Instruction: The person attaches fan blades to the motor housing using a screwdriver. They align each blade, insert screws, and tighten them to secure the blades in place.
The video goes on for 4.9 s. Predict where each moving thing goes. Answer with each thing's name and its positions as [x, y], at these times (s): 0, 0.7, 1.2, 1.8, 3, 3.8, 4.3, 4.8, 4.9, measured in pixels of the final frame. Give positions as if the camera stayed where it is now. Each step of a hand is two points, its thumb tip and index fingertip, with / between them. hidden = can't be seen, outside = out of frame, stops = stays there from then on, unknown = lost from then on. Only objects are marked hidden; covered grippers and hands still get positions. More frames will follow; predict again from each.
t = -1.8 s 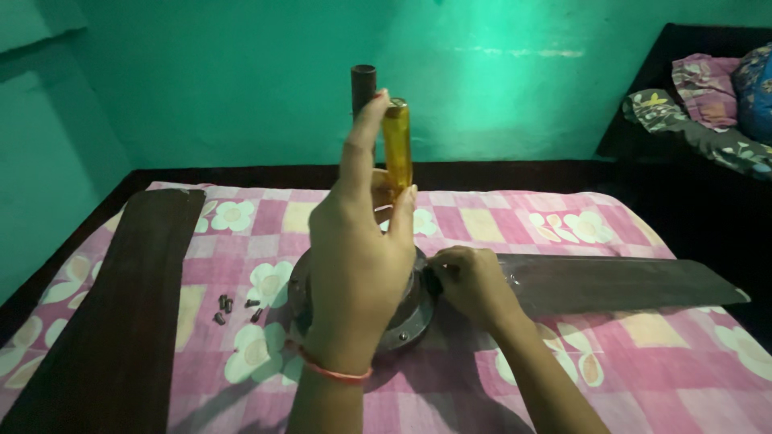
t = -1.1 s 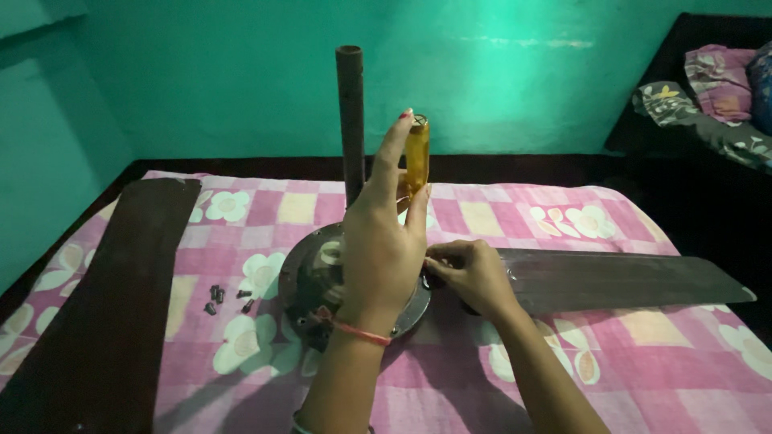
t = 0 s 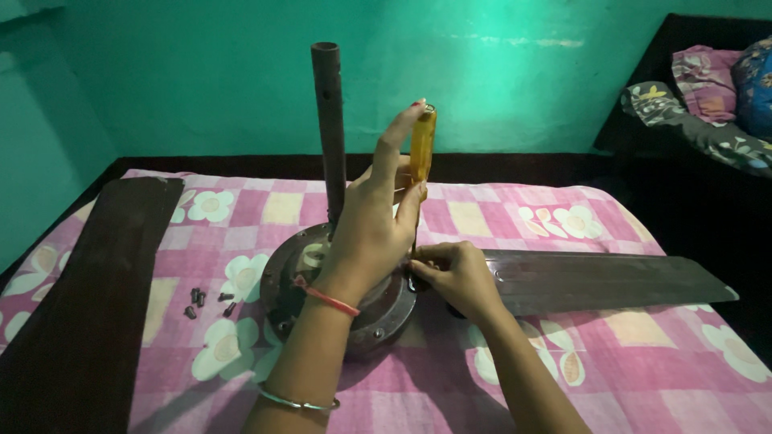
yellow-handled screwdriver: [420, 176] [421, 178] [425, 163] [411, 159] [438, 155] [431, 157] [438, 155] [437, 161] [444, 159]
left hand: [429, 183]/[416, 108] [443, 173]/[422, 103] [438, 160]/[435, 86] [428, 152]/[422, 85] [452, 162]/[446, 96] [448, 144]/[446, 87] [451, 152]/[450, 91] [455, 157]/[459, 92] [458, 158]/[468, 84]

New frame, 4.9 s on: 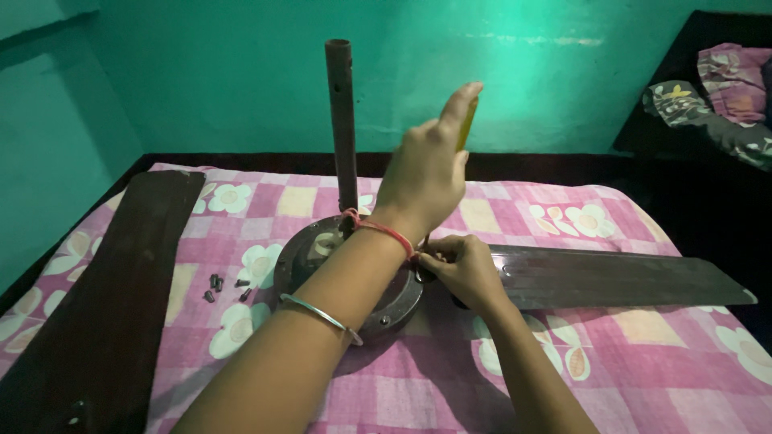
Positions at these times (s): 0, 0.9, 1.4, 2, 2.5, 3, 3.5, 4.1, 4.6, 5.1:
yellow-handled screwdriver: [457, 152] [442, 154] [447, 151] [446, 151] [435, 158] [441, 149] [441, 155] [441, 154] [433, 151] [427, 150]
left hand: [471, 151]/[481, 78] [450, 152]/[450, 92] [453, 154]/[460, 86] [460, 143]/[463, 88] [453, 141]/[445, 89] [453, 141]/[457, 82] [461, 145]/[457, 97] [456, 142]/[453, 84] [450, 138]/[446, 91] [437, 132]/[436, 75]

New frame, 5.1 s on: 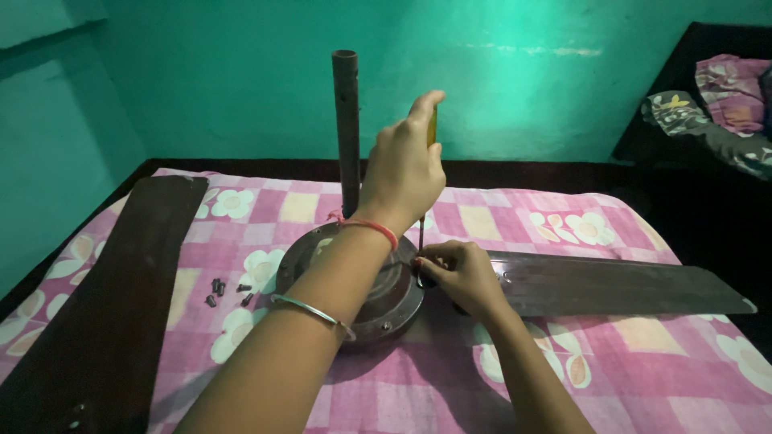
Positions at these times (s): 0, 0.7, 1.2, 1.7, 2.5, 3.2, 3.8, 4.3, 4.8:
yellow-handled screwdriver: [429, 159] [433, 161] [444, 159] [438, 160] [452, 155] [448, 163] [452, 159] [450, 161] [434, 166]
dark brown fan blade: [591, 286] [590, 284] [591, 282] [592, 285] [591, 283] [593, 283] [618, 278] stops
left hand: [440, 141]/[439, 87] [447, 132]/[446, 91] [461, 142]/[454, 101] [451, 142]/[451, 94] [463, 141]/[472, 95] [466, 153]/[469, 105] [462, 153]/[473, 98] [463, 155]/[462, 102] [448, 138]/[445, 92]
right hand: [419, 262]/[423, 252] [419, 263]/[423, 254] [420, 261]/[421, 254] [422, 264]/[422, 255] [426, 266]/[420, 257] [553, 277]/[653, 277] [568, 281]/[557, 279] [563, 281]/[553, 281] [560, 284]/[549, 281]

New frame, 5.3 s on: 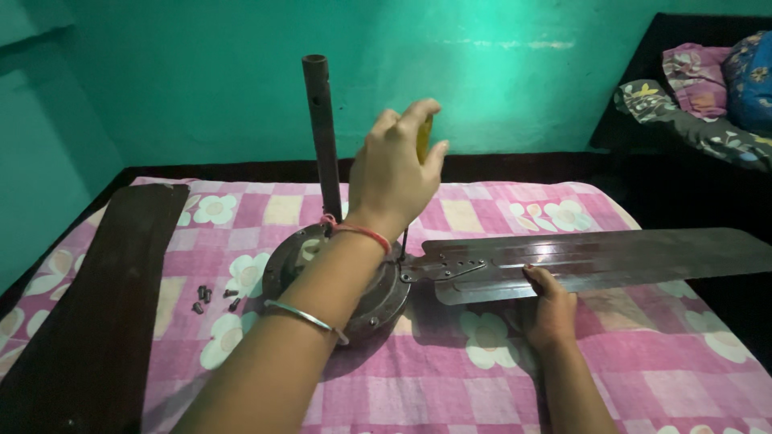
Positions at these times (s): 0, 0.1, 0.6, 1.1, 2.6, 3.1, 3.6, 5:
yellow-handled screwdriver: [419, 169] [420, 166] [426, 164] [419, 165] [423, 162] [421, 166] [405, 173] [408, 370]
left hand: [433, 146]/[430, 107] [437, 144]/[436, 105] [441, 143]/[437, 101] [436, 129]/[435, 94] [438, 159]/[440, 105] [439, 157]/[439, 105] [423, 159]/[415, 105] [304, 278]/[300, 278]
right hand: [533, 270]/[526, 268] [535, 269]/[525, 267] [533, 268]/[525, 268] [534, 271]/[526, 270] [517, 271]/[500, 268] [515, 273]/[500, 269] [520, 266]/[501, 260] [527, 260]/[608, 247]

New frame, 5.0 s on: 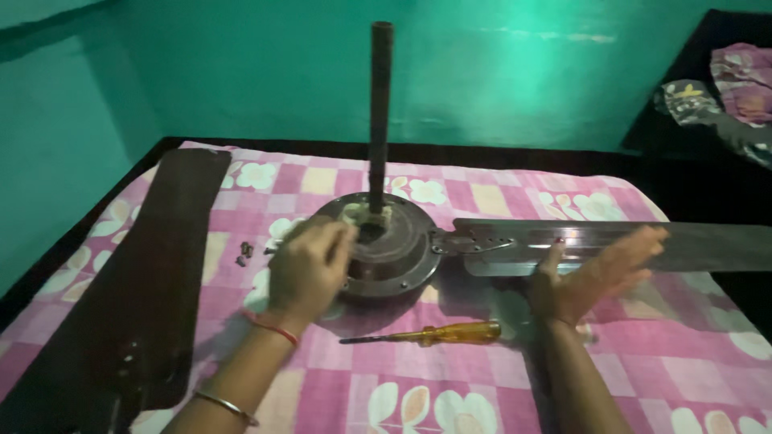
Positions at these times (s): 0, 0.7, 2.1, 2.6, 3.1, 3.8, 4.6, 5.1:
yellow-handled screwdriver: [434, 335] [434, 335] [434, 335] [434, 335] [438, 331] [397, 242] [440, 167] [449, 165]
small dark screw: hidden hidden [267, 236] [445, 240] [436, 244] [430, 240] [436, 248] hidden
left hand: [351, 232]/[345, 234] [234, 254]/[231, 224] [251, 252]/[262, 232] [381, 332]/[388, 322] [423, 352]/[431, 327] [385, 265]/[387, 244] [454, 163]/[438, 138] [458, 163]/[460, 80]
right hand: [559, 241]/[644, 232] [284, 262]/[264, 247] [272, 240]/[265, 228] [450, 245]/[449, 228] [449, 248]/[441, 235] [443, 247]/[438, 234] stops

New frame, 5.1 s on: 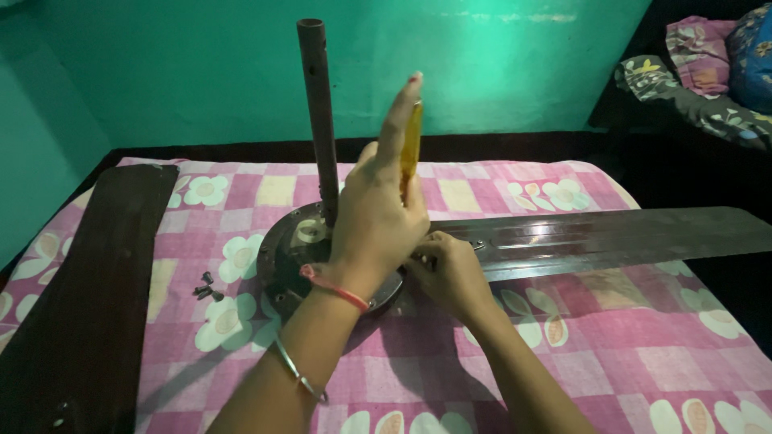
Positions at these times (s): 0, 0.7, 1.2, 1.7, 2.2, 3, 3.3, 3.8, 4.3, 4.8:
yellow-handled screwdriver: [408, 174] [425, 161] [433, 153] [429, 156] [422, 158] [415, 161] [361, 219] [382, 245] stops
dark brown fan blade: [589, 240] [589, 240] [589, 240] [589, 240] [589, 240] [589, 240] [589, 240] [591, 245] [595, 255] [598, 256]
left hand: [416, 172]/[407, 81] [436, 155]/[439, 76] [442, 161]/[444, 82] [439, 156]/[443, 74] [433, 160]/[433, 86] [417, 155]/[415, 75] [372, 204]/[361, 156] [408, 296]/[391, 246] [405, 291]/[395, 253] [405, 292]/[394, 256]
right hand: [405, 261]/[406, 250] [405, 260]/[402, 248] [408, 260]/[406, 250] [404, 262]/[402, 246] [403, 261]/[403, 246] [415, 254]/[406, 240] [419, 248]/[413, 232] [467, 244]/[447, 228] [460, 259]/[437, 238] [463, 264]/[437, 241]

